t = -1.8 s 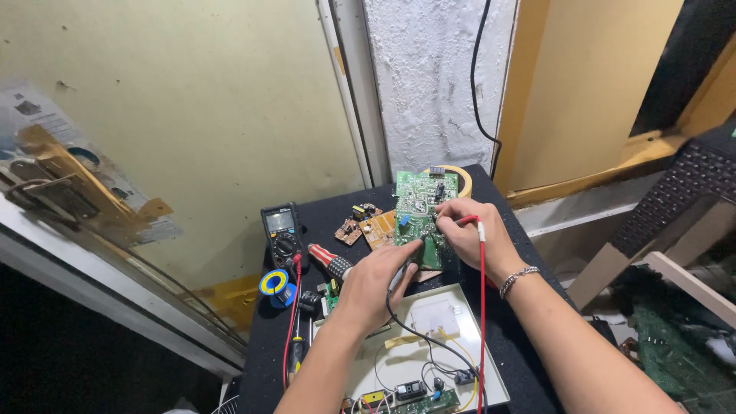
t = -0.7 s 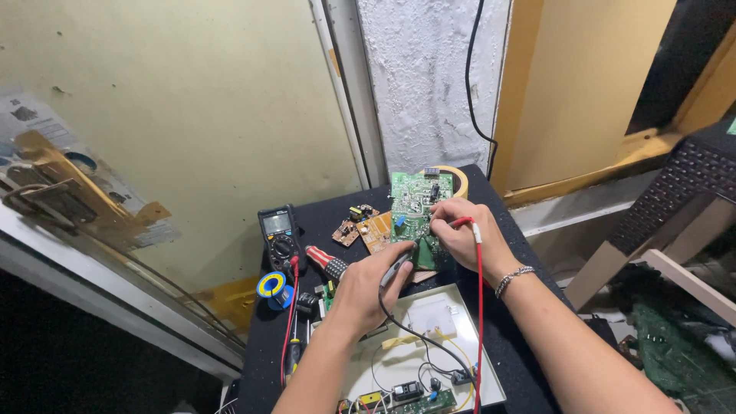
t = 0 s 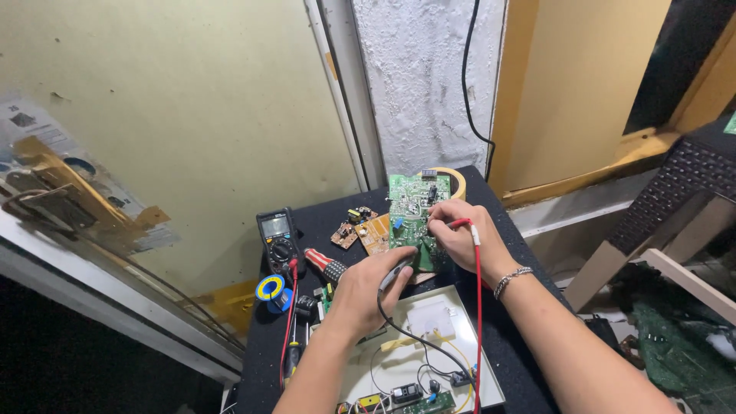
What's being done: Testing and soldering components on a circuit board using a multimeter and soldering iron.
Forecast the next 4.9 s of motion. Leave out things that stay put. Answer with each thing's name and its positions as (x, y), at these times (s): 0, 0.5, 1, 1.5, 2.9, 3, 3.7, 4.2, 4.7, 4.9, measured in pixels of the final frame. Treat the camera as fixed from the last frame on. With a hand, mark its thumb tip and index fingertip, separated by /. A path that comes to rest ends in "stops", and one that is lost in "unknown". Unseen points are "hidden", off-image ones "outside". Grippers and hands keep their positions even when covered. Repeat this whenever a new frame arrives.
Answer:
green circuit board: (416, 215) (416, 215) (414, 211) (414, 211) (419, 218) (415, 203) (331, 220) (339, 243) (340, 230) (365, 230)
multimeter probe with red lead: (454, 223) (452, 224) (435, 237) (429, 240) (475, 199) (477, 194) (448, 224) (430, 253) (448, 228) (416, 240)
grey multimeter probe with black lead: (393, 273) (388, 268) (389, 269) (389, 269) (366, 263) (353, 243) (324, 251) (323, 249) (322, 248) (331, 247)
left hand: (407, 268)/(414, 248) (401, 262)/(407, 239) (400, 262)/(406, 241) (399, 262)/(405, 241) (378, 241)/(386, 219) (369, 233)/(363, 210) (346, 234)/(325, 206) (319, 236)/(337, 205) (365, 232)/(316, 210) (368, 230)/(323, 212)
right hand: (430, 220)/(436, 233) (430, 213)/(421, 214) (424, 239)/(414, 211) (423, 237)/(411, 215) (443, 208)/(454, 185) (440, 201)/(454, 179) (423, 208)/(417, 196) (392, 248)/(384, 257) (414, 211)/(406, 207) (387, 241)/(389, 213)

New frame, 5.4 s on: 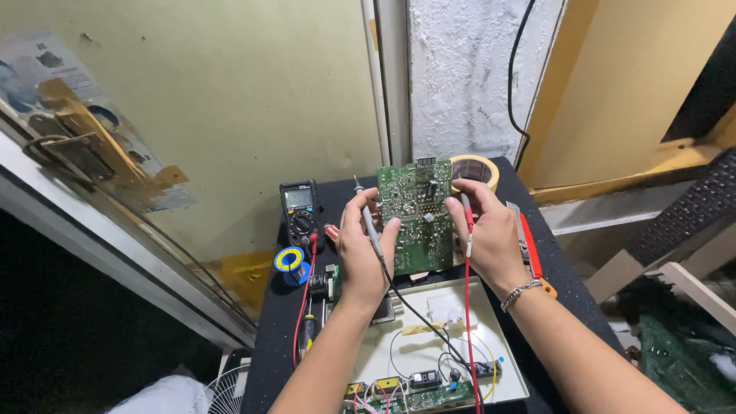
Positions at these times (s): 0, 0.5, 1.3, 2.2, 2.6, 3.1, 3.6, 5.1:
green circuit board: (416, 216) (415, 216) (417, 217) (371, 193) (377, 195) (405, 209) (411, 216) (420, 218)
multimeter probe with red lead: (467, 210) (451, 226) (458, 235) (420, 241) (417, 246) (422, 284) stops
grey multimeter probe with black lead: (370, 228) (370, 229) (371, 229) (330, 230) (333, 229) (351, 228) (364, 230) (374, 234)
left hand: (394, 220)/(372, 192) (392, 222)/(372, 193) (390, 222)/(373, 195) (351, 212)/(325, 196) (356, 214)/(331, 196) (375, 218)/(356, 196) (385, 223)/(371, 198) (393, 226)/(384, 200)
right hand: (450, 201)/(453, 185) (473, 211)/(452, 203) (475, 240)/(467, 247) (435, 244)/(433, 245) (430, 244)/(439, 241) (455, 199)/(442, 192) (425, 217)/(417, 216) (423, 218)/(414, 214)

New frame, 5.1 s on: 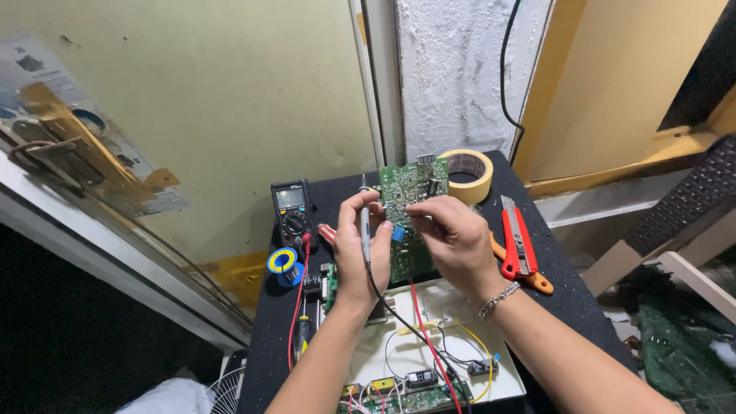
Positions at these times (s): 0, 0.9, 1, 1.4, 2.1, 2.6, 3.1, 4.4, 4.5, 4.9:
grey multimeter probe with black lead: (366, 232) (368, 233) (369, 233) (368, 233) (370, 233) (367, 234) (368, 233) (358, 233) (362, 244) (383, 283)
left hand: (386, 224)/(375, 197) (387, 224)/(379, 198) (388, 223)/(379, 198) (388, 223)/(379, 198) (391, 224)/(381, 197) (388, 225)/(379, 199) (388, 224)/(379, 198) (359, 223)/(365, 207) (353, 234)/(368, 218) (388, 222)/(390, 219)
right hand: (415, 215)/(405, 212) (413, 215)/(405, 217) (414, 216)/(405, 217) (416, 216)/(405, 223) (414, 216)/(404, 222) (411, 220)/(400, 226) (411, 220)/(402, 219) (447, 200)/(459, 169) stops

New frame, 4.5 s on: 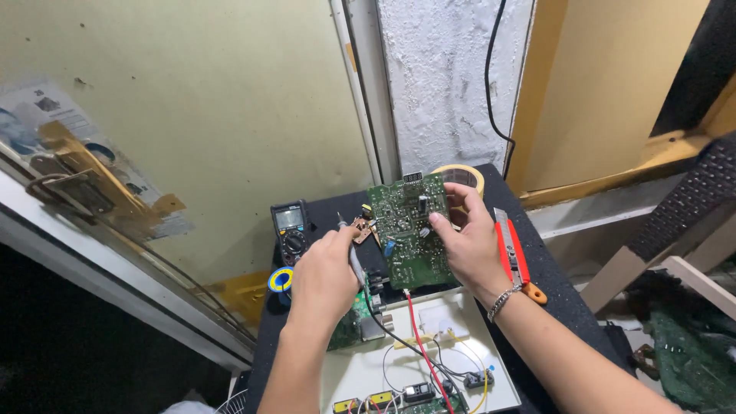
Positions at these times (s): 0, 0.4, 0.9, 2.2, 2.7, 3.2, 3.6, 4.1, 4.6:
grey multimeter probe with black lead: (355, 261) (375, 300) stops
left hand: (347, 252)/(361, 236) (379, 239)/(381, 236) (377, 235)/(382, 241) (379, 237)/(381, 241) stops
right hand: (436, 215)/(445, 184) (434, 217)/(443, 186) (430, 218)/(440, 186) (427, 219)/(436, 187) (425, 219)/(434, 188) stops

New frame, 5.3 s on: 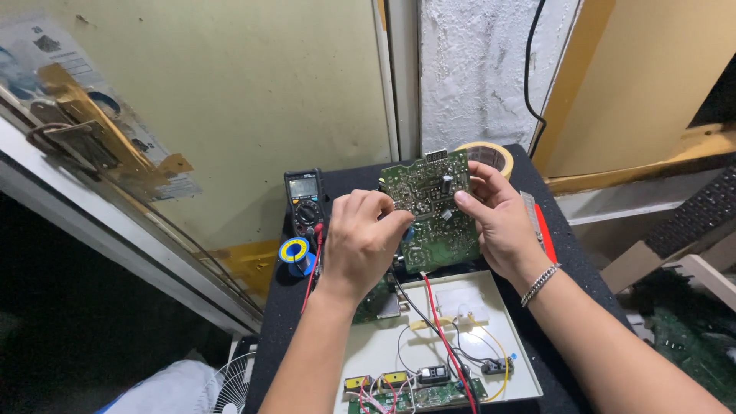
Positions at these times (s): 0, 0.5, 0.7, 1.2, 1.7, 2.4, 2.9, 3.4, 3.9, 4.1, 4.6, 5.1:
left hand: (403, 214)/(403, 222) (407, 225)/(379, 163) (412, 226)/(394, 168) (413, 225)/(395, 165) (413, 226)/(397, 164) (410, 228)/(399, 163) (406, 229)/(398, 164) (403, 227)/(391, 166) stops
right hand: (457, 195)/(465, 165) (458, 196)/(467, 165) (459, 192)/(475, 168) (430, 226)/(423, 222) (431, 228)/(424, 224) (430, 229)/(425, 225) (427, 222)/(416, 222) (433, 218)/(424, 218) (438, 215)/(428, 211) (433, 214)/(418, 218) stops

